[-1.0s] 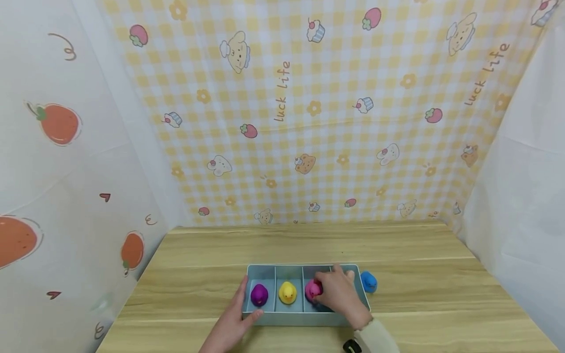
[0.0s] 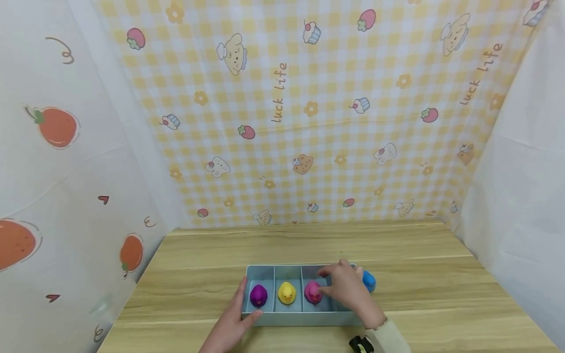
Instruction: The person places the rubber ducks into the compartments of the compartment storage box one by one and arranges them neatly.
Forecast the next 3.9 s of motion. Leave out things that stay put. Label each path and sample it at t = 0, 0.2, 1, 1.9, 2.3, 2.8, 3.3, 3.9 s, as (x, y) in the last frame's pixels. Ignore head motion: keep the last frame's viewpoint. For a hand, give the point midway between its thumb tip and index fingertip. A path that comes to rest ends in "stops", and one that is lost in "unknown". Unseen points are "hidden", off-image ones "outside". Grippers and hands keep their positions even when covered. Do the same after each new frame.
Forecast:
right hand: (314, 286) (317, 284) (343, 274) (364, 277) (365, 279) (365, 282) (366, 282) (369, 277)

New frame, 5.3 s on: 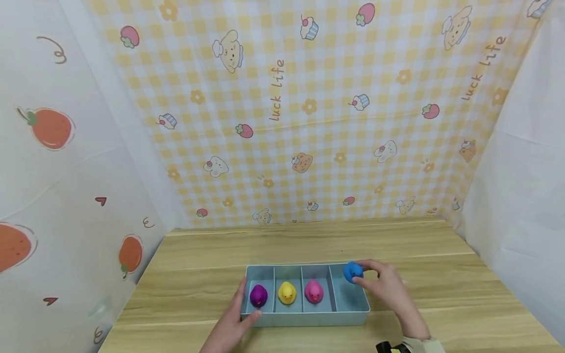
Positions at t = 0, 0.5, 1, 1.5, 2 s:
blue rubber duck: (353, 272) (345, 280) (342, 285) (341, 290) (341, 291)
right hand: (351, 274) (341, 283) (338, 291) (336, 295) (337, 297)

